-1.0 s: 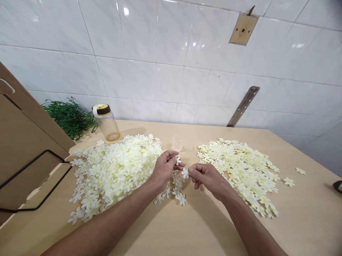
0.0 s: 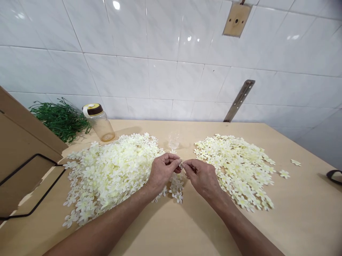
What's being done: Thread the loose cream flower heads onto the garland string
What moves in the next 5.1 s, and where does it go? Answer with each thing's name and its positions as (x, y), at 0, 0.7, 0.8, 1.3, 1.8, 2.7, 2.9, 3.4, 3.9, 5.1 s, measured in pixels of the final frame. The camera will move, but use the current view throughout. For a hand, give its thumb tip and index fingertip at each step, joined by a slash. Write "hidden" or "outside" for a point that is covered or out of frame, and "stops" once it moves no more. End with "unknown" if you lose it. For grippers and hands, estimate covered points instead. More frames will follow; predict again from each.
left hand: (182, 161)/(180, 161) (183, 160)/(182, 161) (183, 159)/(182, 161) (184, 163)/(184, 164) (184, 160)/(184, 164) (184, 162)/(184, 164) (184, 162)/(184, 164) (185, 163)/(183, 165) (186, 164)/(185, 166) (185, 164)/(186, 167)

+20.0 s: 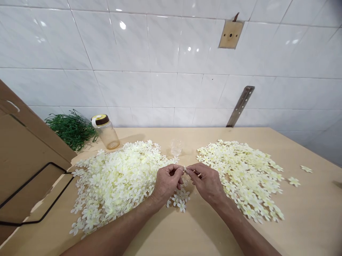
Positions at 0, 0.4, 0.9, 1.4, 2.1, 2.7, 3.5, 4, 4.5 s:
left hand: (184, 168)/(184, 173) (184, 170)/(185, 173) (184, 169)/(185, 174) (185, 169)/(185, 174) (185, 167)/(184, 174) (184, 169)/(185, 175) (182, 167)/(182, 172) (177, 161)/(178, 167) (185, 169)/(185, 174)
right hand: (189, 170)/(185, 171) (189, 171)/(186, 171) (189, 171)/(185, 172) (190, 171)/(185, 172) (190, 170)/(188, 171) (189, 171)/(185, 175) (194, 167)/(192, 173) (192, 168)/(189, 176) (189, 169)/(186, 173)

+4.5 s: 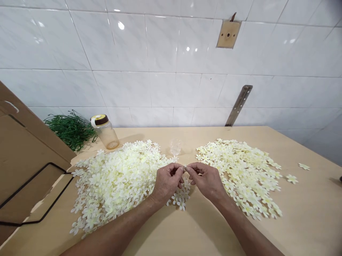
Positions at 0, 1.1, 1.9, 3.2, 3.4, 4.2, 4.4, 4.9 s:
cream fabric flower head: (185, 169) (186, 168) (187, 168) (183, 167) (183, 167) (193, 168) stops
left hand: (184, 168)/(185, 172) (183, 166)/(183, 170) (184, 169)/(185, 172) (179, 166)/(180, 170) (179, 165)/(180, 169) (179, 164)/(179, 168) (180, 165)/(180, 168) (181, 166)/(181, 169)
right hand: (188, 168)/(186, 172) (186, 167)/(185, 171) (186, 169)/(185, 176) (187, 138)/(192, 147) (190, 158)/(188, 165) (194, 163)/(194, 171) stops

